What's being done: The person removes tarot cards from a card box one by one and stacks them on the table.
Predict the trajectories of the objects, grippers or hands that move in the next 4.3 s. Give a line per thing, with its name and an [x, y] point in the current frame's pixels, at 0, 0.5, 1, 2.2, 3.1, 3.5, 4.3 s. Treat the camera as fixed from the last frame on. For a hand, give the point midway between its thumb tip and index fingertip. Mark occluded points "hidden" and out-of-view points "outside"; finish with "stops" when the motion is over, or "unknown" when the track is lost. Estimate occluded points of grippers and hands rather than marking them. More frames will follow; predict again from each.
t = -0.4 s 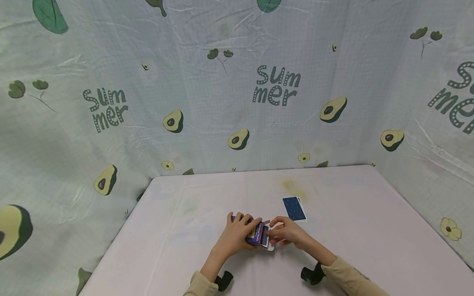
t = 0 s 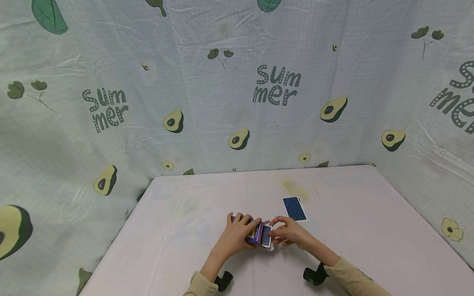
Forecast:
purple tarot card box: [252, 232] [250, 233] [249, 234] [248, 234] [245, 230] [243, 230] [241, 229]
blue-backed tarot card: [266, 236] [265, 236] [266, 237] [270, 238] [275, 235] [279, 234] [294, 222]
left hand: [256, 234] [255, 233] [253, 234] [252, 235] [249, 232] stops
right hand: [265, 230] [267, 229] [271, 227] [279, 228] [286, 226] [291, 225] [306, 221]

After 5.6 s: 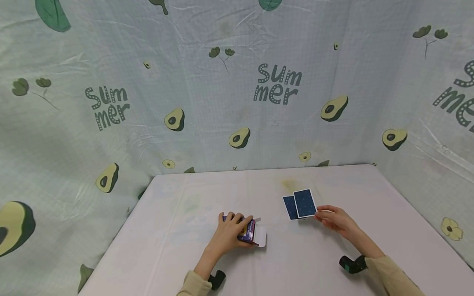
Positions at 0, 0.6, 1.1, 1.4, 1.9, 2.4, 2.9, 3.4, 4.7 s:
blue-backed tarot card: [304, 203] [303, 201] [298, 204] stops
right hand: [312, 211] [308, 207] [305, 209] [304, 211] [303, 215] [304, 215] [306, 216] [298, 216] [279, 221]

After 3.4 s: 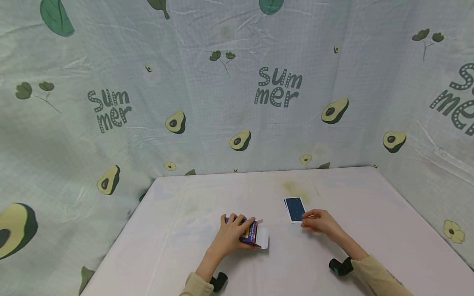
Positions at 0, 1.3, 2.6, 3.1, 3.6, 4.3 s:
right hand: [299, 219] [280, 224] [265, 231] stops

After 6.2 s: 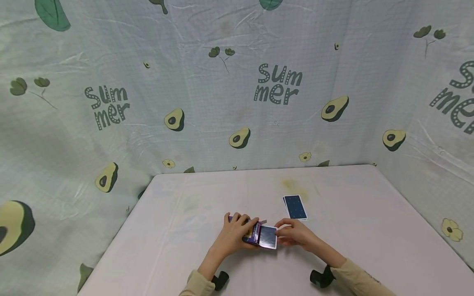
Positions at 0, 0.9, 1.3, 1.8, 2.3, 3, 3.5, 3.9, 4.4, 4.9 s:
blue-backed tarot card: [267, 237] [271, 237] [273, 237] [279, 234] [287, 226] [298, 216] [301, 206] [299, 204] stops
right hand: [271, 230] [280, 228] [285, 228] [291, 226] [301, 222] [311, 219] [312, 212] [309, 210] [307, 209] [303, 211]

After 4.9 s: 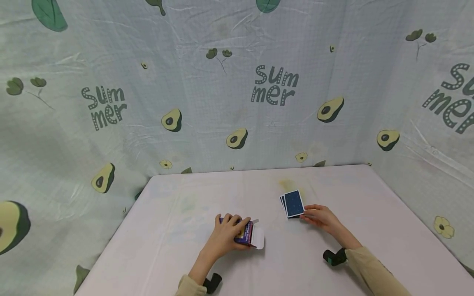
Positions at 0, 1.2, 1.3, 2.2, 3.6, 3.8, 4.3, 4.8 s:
right hand: [300, 210] [300, 213] [300, 214] [302, 215] [274, 227] [270, 229] [264, 231] [262, 231]

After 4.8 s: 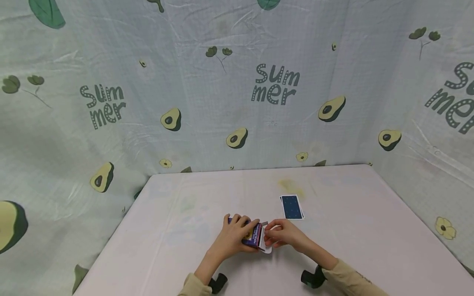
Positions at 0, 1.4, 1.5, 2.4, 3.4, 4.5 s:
blue-backed tarot card: hidden [264, 242] [264, 241] [268, 242] [271, 242] [278, 234]
right hand: [262, 231] [264, 233] [264, 233] [271, 232] [279, 231] [291, 228]

